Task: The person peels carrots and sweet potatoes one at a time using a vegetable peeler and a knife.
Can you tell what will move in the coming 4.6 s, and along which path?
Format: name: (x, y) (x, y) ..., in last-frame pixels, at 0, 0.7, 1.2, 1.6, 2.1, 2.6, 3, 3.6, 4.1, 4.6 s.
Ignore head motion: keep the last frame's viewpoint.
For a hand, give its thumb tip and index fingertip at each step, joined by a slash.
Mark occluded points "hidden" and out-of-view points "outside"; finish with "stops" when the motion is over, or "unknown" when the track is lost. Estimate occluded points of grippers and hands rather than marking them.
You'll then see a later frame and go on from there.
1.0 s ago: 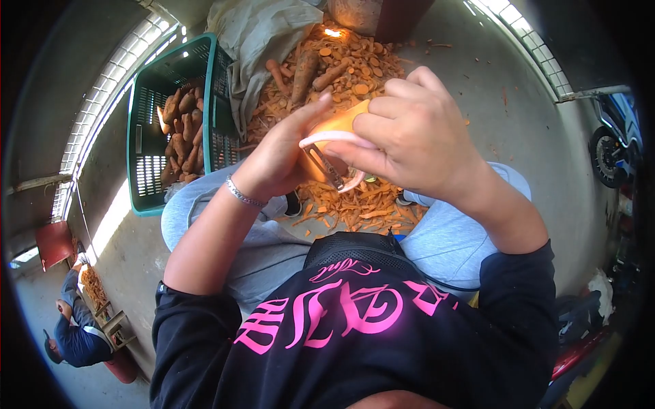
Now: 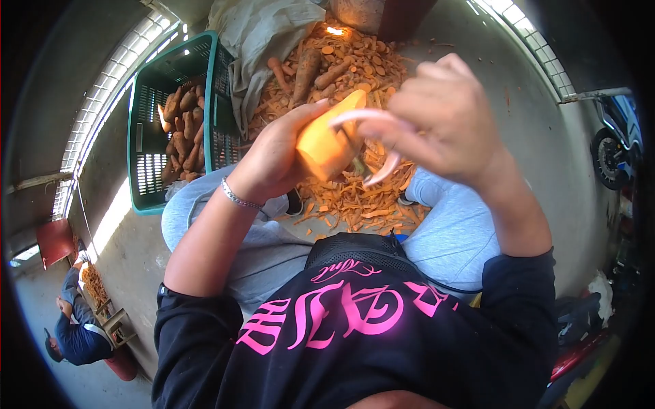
peeled orange carrot: (332, 135) (322, 136) (342, 141) (326, 141) (338, 133) (343, 138) (327, 141) (338, 147) (331, 141) (334, 149)
pink vegetable peeler: (377, 141) (423, 62) (349, 162) (403, 94) (362, 152) (353, 160) (428, 72) (352, 173) (394, 128) (380, 138)
left hand: (320, 98)/(358, 112) (303, 96)/(355, 113) (338, 104)/(368, 127) (306, 102)/(347, 114) (326, 108)/(358, 117) (331, 108)/(364, 121) (312, 100)/(343, 120) (330, 115)/(365, 132) (323, 100)/(355, 120) (326, 112)/(357, 119)
right hand: (370, 135)/(408, 126) (409, 51)/(438, 66) (345, 157)/(383, 147) (395, 95)/(423, 92) (359, 152)/(400, 140) (350, 162)/(388, 145) (417, 66)/(434, 70) (347, 173)/(383, 152) (391, 127)/(424, 117) (374, 138)/(410, 127)

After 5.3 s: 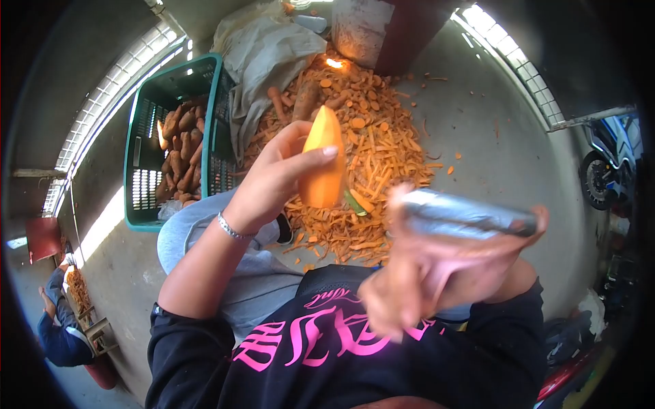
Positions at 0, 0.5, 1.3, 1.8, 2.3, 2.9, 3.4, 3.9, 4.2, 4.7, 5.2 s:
peeled orange carrot: (322, 158) (336, 164) (410, 26) hidden hidden hidden hidden hidden hidden hidden hidden
pink vegetable peeler: (461, 245) (473, 293) (443, 63) (274, 24) (334, 91) (363, 130) (362, 147) stops
green-handled knife: (353, 201) (353, 201) (353, 201) (353, 201) (353, 201) (353, 201) (340, 174) (342, 169) (401, 152) (549, 404) (478, 204)
small unpeeled carrot: (336, 101) (336, 101) (336, 101) (336, 101) (336, 101) (336, 101) (336, 101) (332, 105) (300, 108) (342, 125) (346, 133)
left hand: (334, 146)/(330, 136) (342, 185)/(332, 145) (367, 152)/(324, 74) (322, 162)/(299, 139) (321, 171)/(299, 139) (277, 121)/(258, 120) (314, 124)/(306, 115) (326, 119)/(311, 108) (304, 96)/(294, 79) (353, 133)/(312, 76) (358, 138)/(321, 92)
right hand: (528, 245)/(370, 295) (455, 351)/(393, 352) (440, 29)/(418, 36) (314, 89)/(309, 52) (259, 377)/(191, 350) (372, 147)/(370, 136) (346, 199)/(344, 190) (347, 185)/(346, 178) (372, 135)/(369, 143) (365, 128)/(358, 115) (346, 143)/(360, 120)

